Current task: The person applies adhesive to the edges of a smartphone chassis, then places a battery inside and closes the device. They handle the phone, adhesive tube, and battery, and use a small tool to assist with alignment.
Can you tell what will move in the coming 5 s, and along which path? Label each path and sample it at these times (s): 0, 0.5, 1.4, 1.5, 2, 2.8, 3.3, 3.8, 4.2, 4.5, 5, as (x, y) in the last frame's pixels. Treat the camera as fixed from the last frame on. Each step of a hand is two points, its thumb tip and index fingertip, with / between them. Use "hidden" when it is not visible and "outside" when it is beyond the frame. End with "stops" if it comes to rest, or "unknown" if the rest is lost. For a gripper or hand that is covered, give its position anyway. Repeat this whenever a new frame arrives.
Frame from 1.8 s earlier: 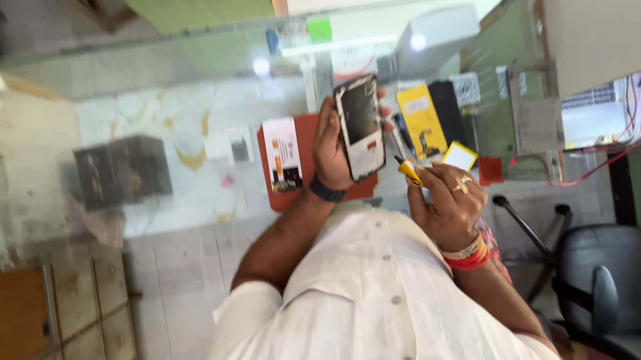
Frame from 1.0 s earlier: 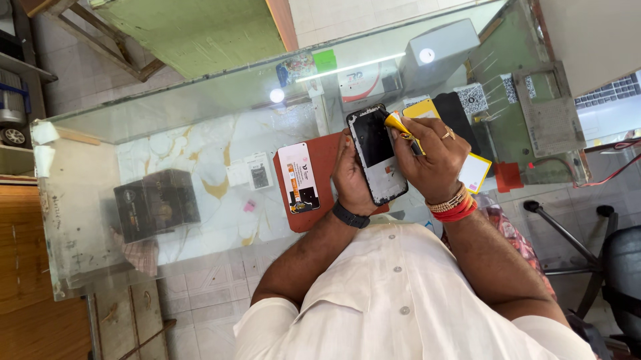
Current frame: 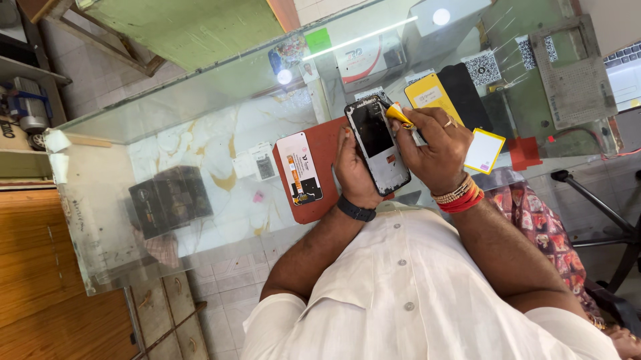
smartphone chassis: (378, 145) (396, 145) (401, 145) stops
yellow adhesive tube: (400, 116) (418, 116) (423, 116) (424, 116) (432, 116) (436, 111) (435, 109) (438, 109) (437, 106) (438, 110) (436, 112)
left hand: (347, 129)/(366, 117) (365, 133)/(382, 120) (369, 135)/(385, 121) (370, 135)/(384, 120) (377, 135)/(391, 122) (378, 131)/(395, 116) (377, 131)/(392, 116) (380, 129)/(399, 116) (379, 128)/(398, 119) (377, 132)/(396, 120) (379, 135)/(394, 120)
right hand: (399, 121)/(407, 110) (421, 123)/(428, 110) (423, 121)/(432, 108) (424, 121)/(433, 107) (434, 122)/(441, 108) (438, 116)/(444, 102) (437, 115)/(445, 103) (438, 115)/(447, 102) (438, 114)/(448, 103) (435, 116)/(447, 107) (432, 120)/(444, 110)

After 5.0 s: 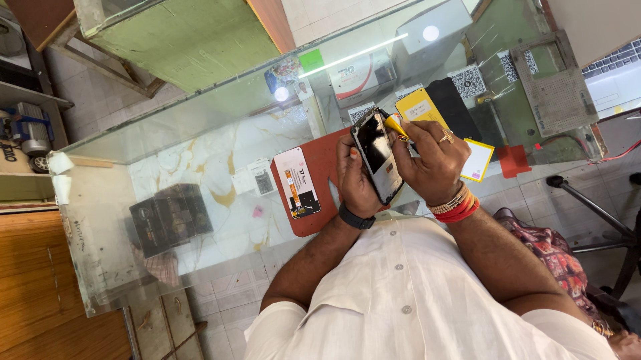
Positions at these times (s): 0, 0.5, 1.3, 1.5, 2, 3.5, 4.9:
yellow adhesive tube: (398, 126) (395, 128) (392, 133) (390, 137) (389, 139) (390, 143) (390, 147)
right hand: (396, 133)/(404, 124) (396, 135)/(403, 125) (393, 140)/(399, 129) (390, 141)/(398, 133) (389, 145)/(396, 135) (392, 151)/(398, 141) (389, 153)/(398, 145)

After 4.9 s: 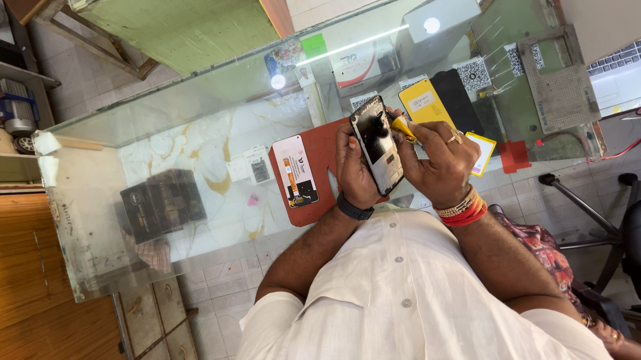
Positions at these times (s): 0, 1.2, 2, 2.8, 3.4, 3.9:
yellow adhesive tube: (403, 127) (404, 132) (406, 136) (408, 145) stops
right hand: (401, 133)/(412, 125) (406, 139)/(412, 132) (409, 142)/(415, 135) (411, 150)/(417, 144) (412, 151)/(416, 145) (414, 156)/(417, 150)

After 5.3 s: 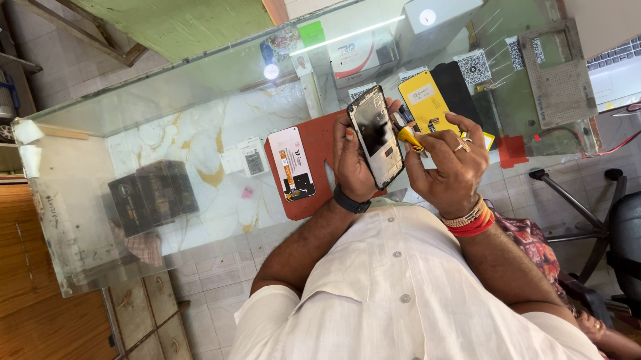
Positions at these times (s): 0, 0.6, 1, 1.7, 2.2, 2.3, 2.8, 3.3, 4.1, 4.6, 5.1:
yellow adhesive tube: (410, 137) (411, 138) (411, 141) (412, 145) (413, 148) (414, 148) (413, 150) (413, 152) (411, 155) stops
right hand: (414, 143)/(417, 137) (415, 145)/(418, 139) (415, 148)/(418, 141) (416, 152)/(418, 144) (419, 155)/(422, 148) (419, 155)/(422, 148) (418, 157)/(422, 150) (417, 159)/(422, 152) (415, 163)/(418, 155) stops

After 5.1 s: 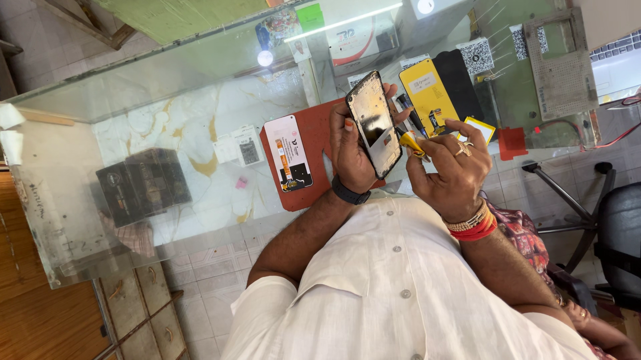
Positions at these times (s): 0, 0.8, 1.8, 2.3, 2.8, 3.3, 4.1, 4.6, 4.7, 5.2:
yellow adhesive tube: (412, 142) (413, 147) (414, 152) (415, 153) (420, 155) (420, 155) (418, 161) (419, 165) stops
right hand: (416, 149)/(419, 140) (417, 154)/(420, 146) (417, 158)/(421, 153) (420, 161)/(423, 156) (423, 161)/(428, 156) (425, 161)/(428, 158) (425, 167)/(426, 163) (425, 172)/(427, 166) stops

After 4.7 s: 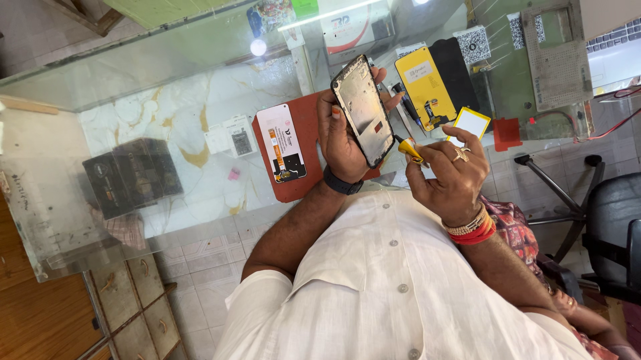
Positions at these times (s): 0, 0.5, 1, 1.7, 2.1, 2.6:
smartphone chassis: (364, 111) (362, 109) (360, 106) (359, 107) (342, 102) (294, 114)
yellow adhesive tube: (410, 149) (409, 149) (409, 147) (408, 152) (423, 164) (441, 142)
left hand: (334, 110)/(351, 85) (333, 107)/(351, 87) (330, 106)/(348, 85) (329, 106)/(347, 84) (305, 93)/(335, 63) (255, 105)/(279, 74)
right hand: (414, 156)/(416, 151) (414, 156)/(417, 151) (414, 155)/(417, 149) (414, 159)/(416, 154) (421, 171)/(428, 163) (442, 146)/(441, 143)

